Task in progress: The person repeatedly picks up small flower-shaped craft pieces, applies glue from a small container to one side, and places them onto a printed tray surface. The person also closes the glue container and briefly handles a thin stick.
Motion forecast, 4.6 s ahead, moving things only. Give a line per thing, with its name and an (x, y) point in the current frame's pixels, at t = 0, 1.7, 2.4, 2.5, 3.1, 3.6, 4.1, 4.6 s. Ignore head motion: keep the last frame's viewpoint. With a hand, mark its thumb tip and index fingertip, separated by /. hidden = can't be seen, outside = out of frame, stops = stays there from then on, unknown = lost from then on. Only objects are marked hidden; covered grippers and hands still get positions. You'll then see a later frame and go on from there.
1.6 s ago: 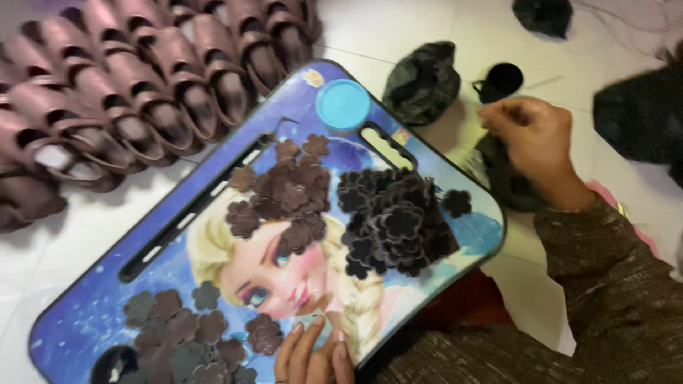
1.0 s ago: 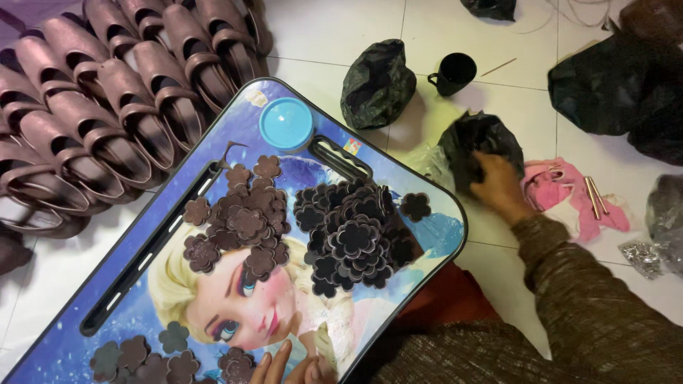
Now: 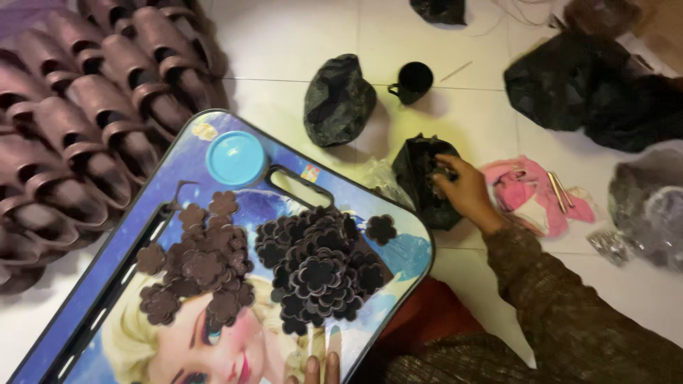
brown flower-shaped piece: outside outside outside outside outside outside (221, 376) outside
left hand: (343, 368)/(338, 346) outside outside outside outside outside outside outside
right hand: (428, 174)/(434, 150) (373, 259)/(375, 187) (139, 366)/(65, 365) (151, 369)/(72, 371) (275, 373)/(234, 356) outside/(190, 368) (257, 369)/(206, 334) (254, 381)/(198, 370)

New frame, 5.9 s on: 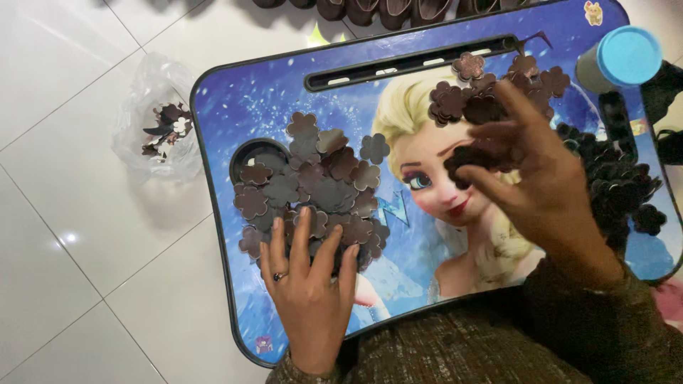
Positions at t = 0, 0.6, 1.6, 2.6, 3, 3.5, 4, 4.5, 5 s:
brown flower-shaped piece: (467, 165) (462, 141) stops
brown flower-shaped piece: hidden hidden (388, 240) (390, 240) (386, 244) (394, 250) (391, 255) (384, 247) (378, 249)
left hand: (350, 250)/(336, 232) (355, 261)/(346, 248) (391, 259)/(384, 247) (386, 258)/(379, 252) (388, 263)/(382, 252) (391, 265)/(385, 258) (382, 258)/(379, 254) (383, 257)/(376, 255) (367, 252)/(368, 244)
right hand: (460, 174)/(498, 84) (383, 240)/(394, 177) (405, 256)/(412, 201) (397, 257)/(421, 228) (402, 266)/(423, 202) (406, 259)/(414, 192) (402, 260)/(416, 191) (403, 259)/(412, 192) (402, 245)/(420, 182)

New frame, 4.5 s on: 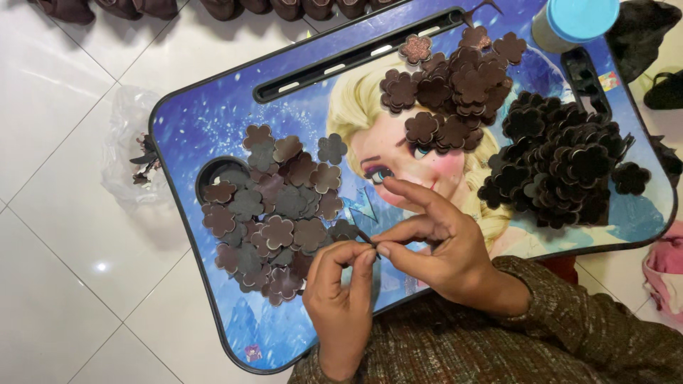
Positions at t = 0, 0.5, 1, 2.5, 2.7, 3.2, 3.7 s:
brown flower-shaped piece: (369, 242) (365, 245) (372, 245) (302, 262) (318, 239) (340, 248) (345, 248)
brown flower-shaped piece: hidden hidden hidden (394, 208) (370, 228) (373, 237) (377, 235)
left hand: (369, 253)/(363, 251) (355, 249)/(357, 240) (370, 256)/(368, 245) (271, 276)/(276, 257) (299, 265)/(293, 242) (309, 256)/(312, 223) (306, 255)/(319, 223)
right hand: (390, 252)/(391, 183) (387, 238)/(398, 172) (388, 259)/(397, 191) (405, 214)/(421, 151) (392, 236)/(396, 168) (390, 232)/(397, 156) (393, 229)/(397, 158)

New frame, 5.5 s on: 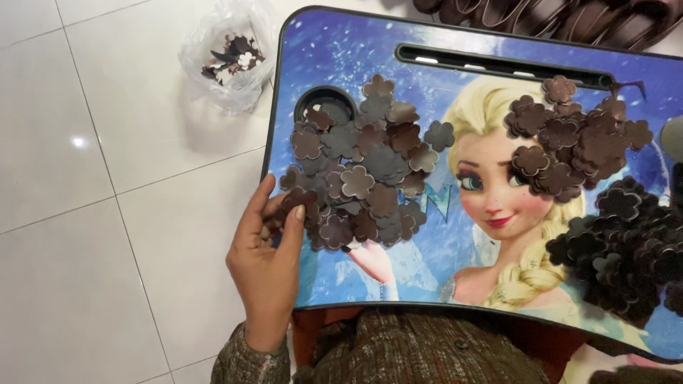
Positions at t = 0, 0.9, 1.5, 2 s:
brown flower-shaped piece: (300, 206) (351, 186) (322, 196) hidden
left hand: (299, 213)/(270, 178) (346, 204)/(343, 197) (315, 204)/(314, 194) (340, 191)/(337, 166)
right hand: (604, 342)/(649, 282) (396, 177)/(400, 134) (387, 227)/(389, 173) (388, 217)/(393, 172)

